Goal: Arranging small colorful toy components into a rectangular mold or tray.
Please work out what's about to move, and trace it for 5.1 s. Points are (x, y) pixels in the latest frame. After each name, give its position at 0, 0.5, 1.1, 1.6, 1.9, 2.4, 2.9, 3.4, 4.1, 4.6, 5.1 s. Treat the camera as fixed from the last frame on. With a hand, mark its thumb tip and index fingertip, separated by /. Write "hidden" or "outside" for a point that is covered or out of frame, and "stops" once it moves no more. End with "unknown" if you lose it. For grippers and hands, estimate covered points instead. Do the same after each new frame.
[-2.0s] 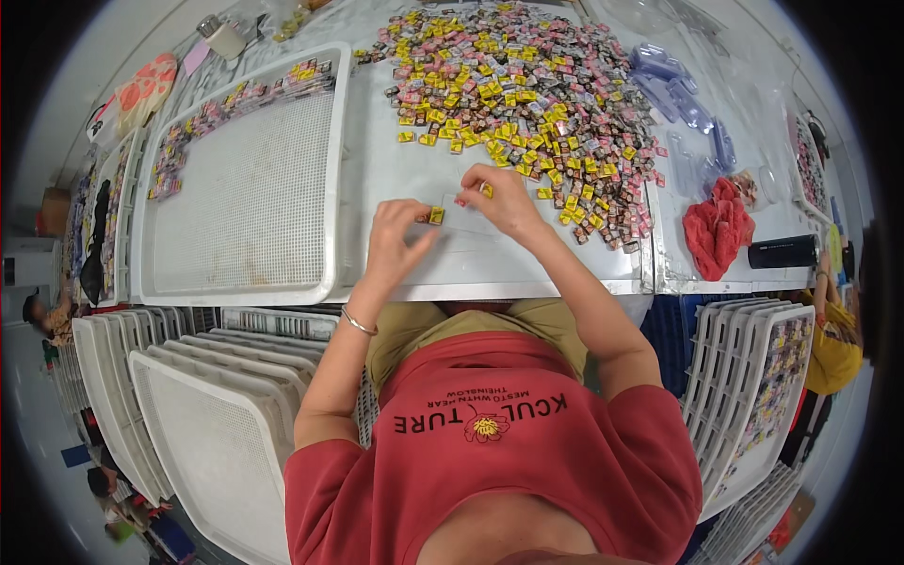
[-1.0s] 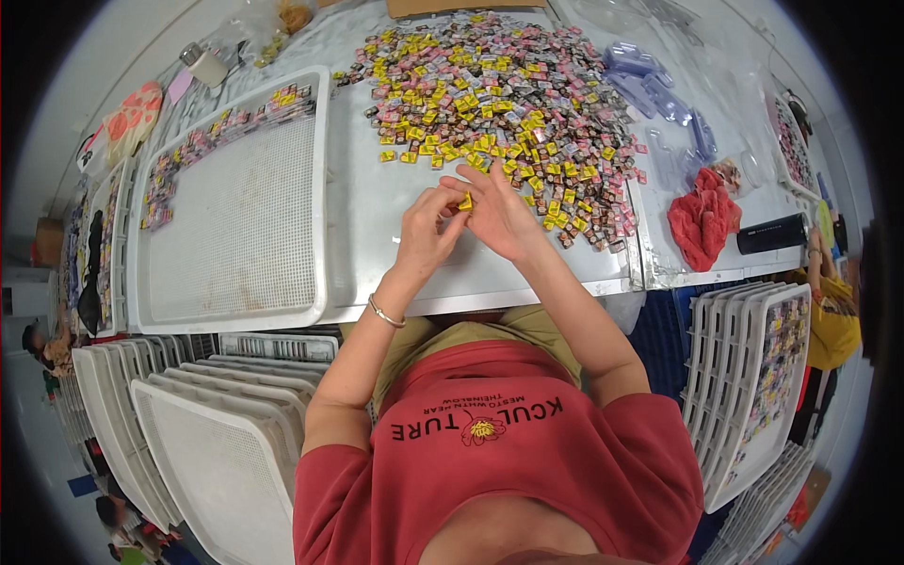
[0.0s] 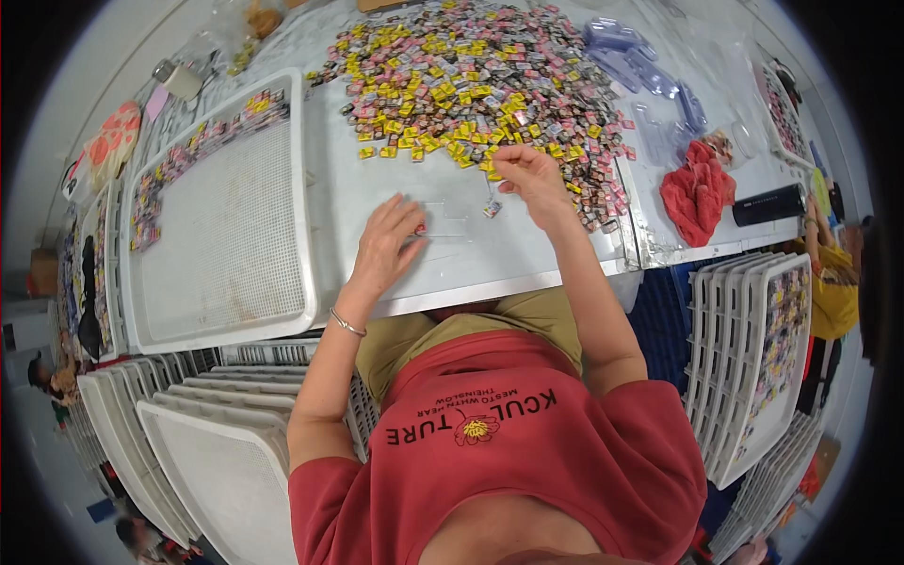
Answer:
pale gray toy tile: (492, 208) (491, 209) (422, 207) (418, 199) (420, 197) (417, 215) (426, 219) (424, 228) (420, 228) stops
yellow toy tile: (494, 175) (505, 207) (448, 200) (444, 202) (442, 204) (438, 206) (469, 191) hidden hidden (454, 211) (428, 229)
left hand: (419, 238)/(419, 217) (399, 233)/(404, 214) (408, 198)/(419, 193) (407, 197)/(410, 189) (416, 205)/(417, 195) (420, 239)/(409, 205) (421, 240)/(417, 207) (405, 237)/(412, 224) (418, 252)/(422, 229) stops
right hand: (497, 164)/(493, 159) (488, 207)/(495, 196) (433, 208)/(427, 198) (428, 186)/(425, 184) (429, 187)/(427, 188) (425, 213)/(425, 208) (469, 176)/(456, 175) (431, 226)/(427, 216) (448, 235)/(426, 207) (456, 212)/(446, 197) (433, 221)/(428, 210)

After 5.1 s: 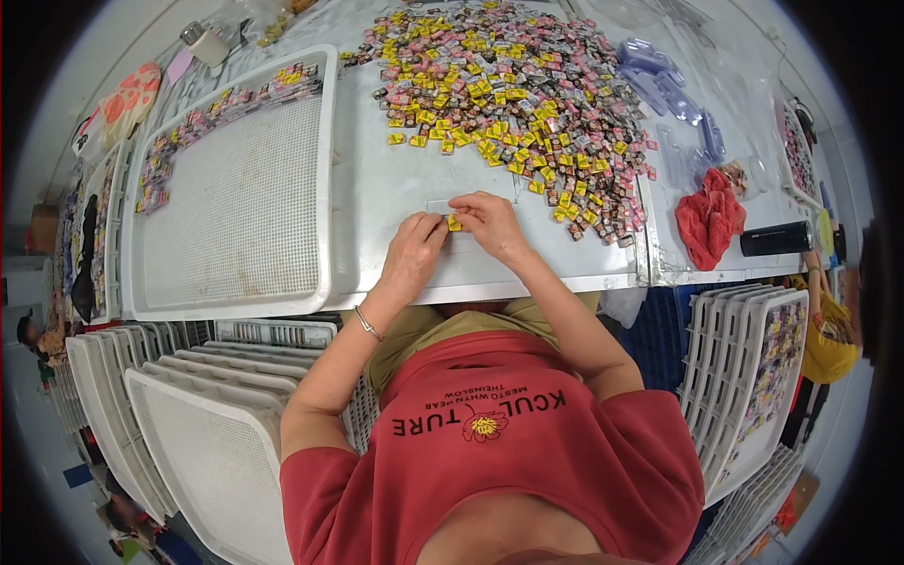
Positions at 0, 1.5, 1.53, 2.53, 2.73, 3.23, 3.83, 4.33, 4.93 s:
black toy tile: hidden hidden hidden (513, 158) (494, 183) (461, 207) stops
left hand: (437, 243)/(445, 227) (442, 243)/(451, 224) (442, 244)/(450, 225) (423, 230)/(430, 215) (438, 228)/(447, 213) (445, 236)/(455, 219) (446, 237)/(455, 215) (451, 245)/(463, 217) (382, 235)/(386, 221)
right hand: (455, 215)/(451, 203) (463, 217)/(462, 217) (459, 221)/(458, 220) (516, 172)/(518, 160) (501, 176)/(496, 175) (472, 210)/(475, 205) (465, 210)/(467, 207) (500, 162)/(496, 150) (503, 141)/(508, 137)

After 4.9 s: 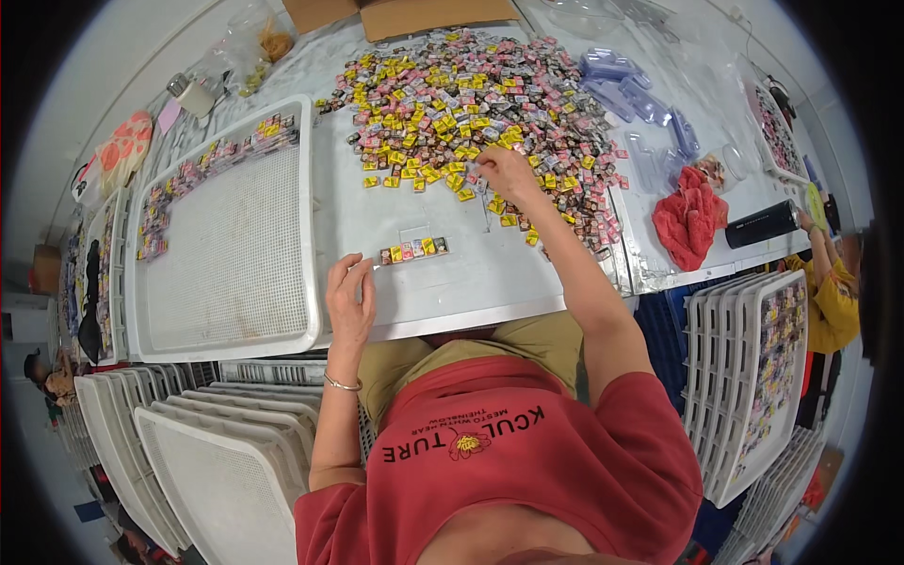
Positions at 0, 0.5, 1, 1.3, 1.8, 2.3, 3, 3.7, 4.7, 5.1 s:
pink toy tile: (476, 167) (457, 204) (447, 244) stops
pale gray toy tile: hidden hidden hidden hidden hidden hidden (446, 201) (415, 232) stops
brown toy tile: hidden hidden hidden hidden hidden hidden hidden hidden (444, 155) (427, 222)
left hand: (365, 274)/(368, 261) (406, 271)/(409, 252) (434, 265)/(440, 249) (431, 271)/(437, 254) (341, 219)/(343, 209) (337, 233)/(340, 222) (396, 213)/(402, 209) (400, 223)/(404, 217) (351, 210)/(353, 198) (416, 266)/(401, 219)
right hand: (476, 172)/(481, 167) (464, 208)/(462, 204) (456, 251)/(452, 249) (462, 254)/(451, 245) (495, 187)/(491, 172) (470, 206)/(482, 198) (454, 196)/(442, 192) (418, 227)/(412, 223) (451, 157)/(441, 147) (423, 222)/(423, 215)

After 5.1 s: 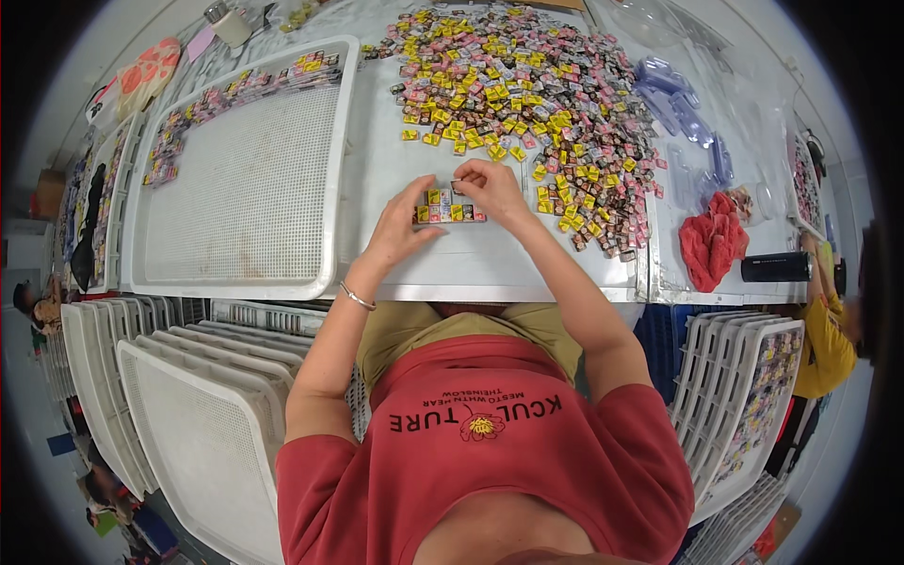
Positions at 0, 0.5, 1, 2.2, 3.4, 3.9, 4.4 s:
clear plastic mold tray: (445, 209) (445, 209) (444, 217) (181, 176) (159, 207) stops
brown toy tile: (458, 186) (456, 197) (457, 205) hidden hidden hidden hidden
left hand: (439, 230)/(434, 179) (439, 230)/(430, 182) (400, 216)/(391, 211) (178, 177)/(182, 173) (158, 201)/(158, 208) (163, 203)/(157, 212) (154, 219)/(152, 218)
right hand: (454, 186)/(455, 179) (462, 192)/(461, 186) (477, 202)/(479, 201) (484, 185)/(482, 183) (515, 156)/(518, 154) (505, 174)/(509, 171) (487, 184)/(486, 180)

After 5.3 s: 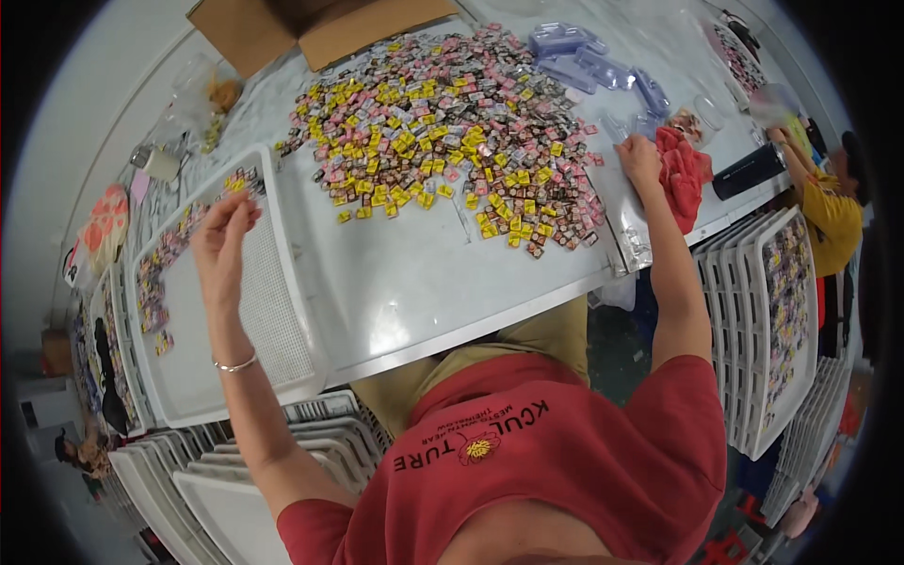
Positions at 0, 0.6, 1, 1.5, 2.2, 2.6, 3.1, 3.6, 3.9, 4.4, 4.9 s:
clear plastic mold tray: (619, 131) (431, 269) (432, 271) (432, 271) (424, 291) (431, 287) (431, 285) (442, 269) stops
yellow toy tile: hidden (419, 205) (422, 213) (368, 301) (389, 310) (392, 312) (399, 309) (405, 305) stops
pink toy tile: hidden hidden hidden (398, 273) (399, 314) (405, 309) (412, 302) (420, 294) stops
pale gray toy tile: hidden hidden hidden hidden hidden hidden hidden hidden (445, 240) (425, 276) (425, 276)
brown toy tile: hidden hidden hidden hidden hidden hidden hidden hidden hidden (382, 187) (441, 261)
left hand: (241, 208)/(245, 193) (428, 201)/(415, 193) (429, 206)/(417, 196) (391, 284)/(389, 267) (398, 291)/(400, 279) (415, 301)/(411, 280) (422, 295)/(411, 272) (393, 188)/(389, 176) (395, 175)/(393, 165) (385, 193)/(385, 183) (447, 262)/(445, 252)
right hand: (620, 143)/(627, 147) (445, 259)/(449, 257) (448, 172)/(453, 168) (428, 250)/(426, 244) (417, 289)/(417, 282) (425, 265)/(418, 256) (418, 266)/(423, 267) (431, 182)/(438, 175) (444, 233)/(443, 227) (463, 189)/(465, 187) (452, 192)/(461, 186)

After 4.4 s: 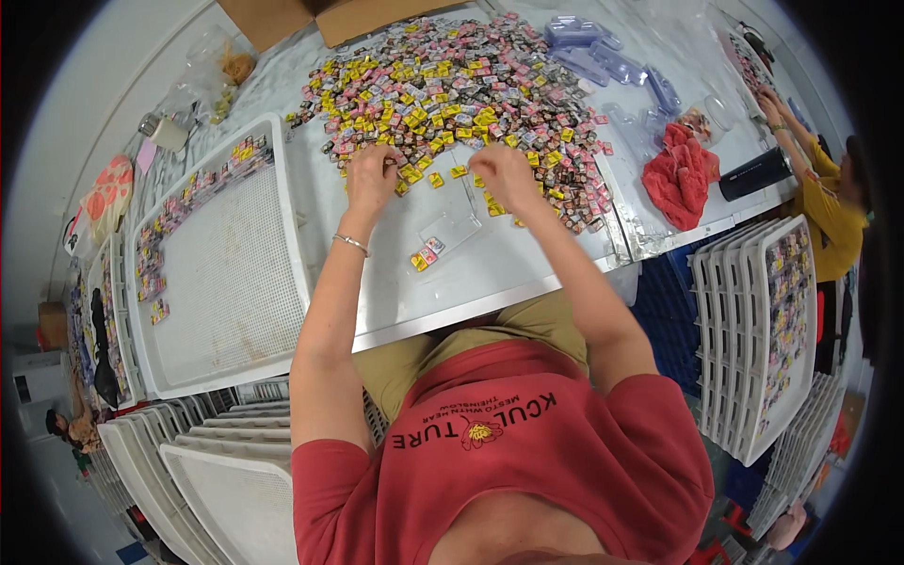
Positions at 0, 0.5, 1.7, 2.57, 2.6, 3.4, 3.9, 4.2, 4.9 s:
clear plastic mold tray: (444, 242) (444, 242) (442, 245) (435, 244) (435, 244) (421, 261) stops
yellow toy tile: (418, 261) (418, 261) (418, 261) (418, 261) (418, 261) (383, 278) (391, 276) stops
pink toy tile: (428, 254) (428, 254) (428, 254) (428, 254) (428, 254) (393, 274) (401, 270) stops
pale gray toy tile: (435, 246) (435, 246) (435, 246) (435, 246) (435, 246) (411, 267) stops
brown toy tile: (390, 161) (445, 235) (435, 243) (434, 247) (434, 247) (421, 263) stops
black toy tile: hidden (458, 166) (441, 240) (444, 240) (444, 240) (431, 258) stops
yellow toy tile: hidden hidden hidden (488, 194) (479, 203) (444, 253) stops
left hand: (393, 168)/(394, 158) (452, 238)/(450, 227) (433, 270)/(435, 245) (397, 271)/(392, 247) (410, 271)/(406, 247) (413, 286)/(392, 252) (402, 290)/(388, 270) (396, 282)/(386, 265) (493, 166)/(479, 158)
right hand: (471, 166)/(473, 164) (460, 171)/(470, 165) (451, 250)/(447, 244) (490, 200)/(490, 193) (478, 206)/(479, 200) (442, 248)/(445, 245) (448, 261)/(446, 256) (502, 190)/(502, 186) (522, 182)/(521, 164)

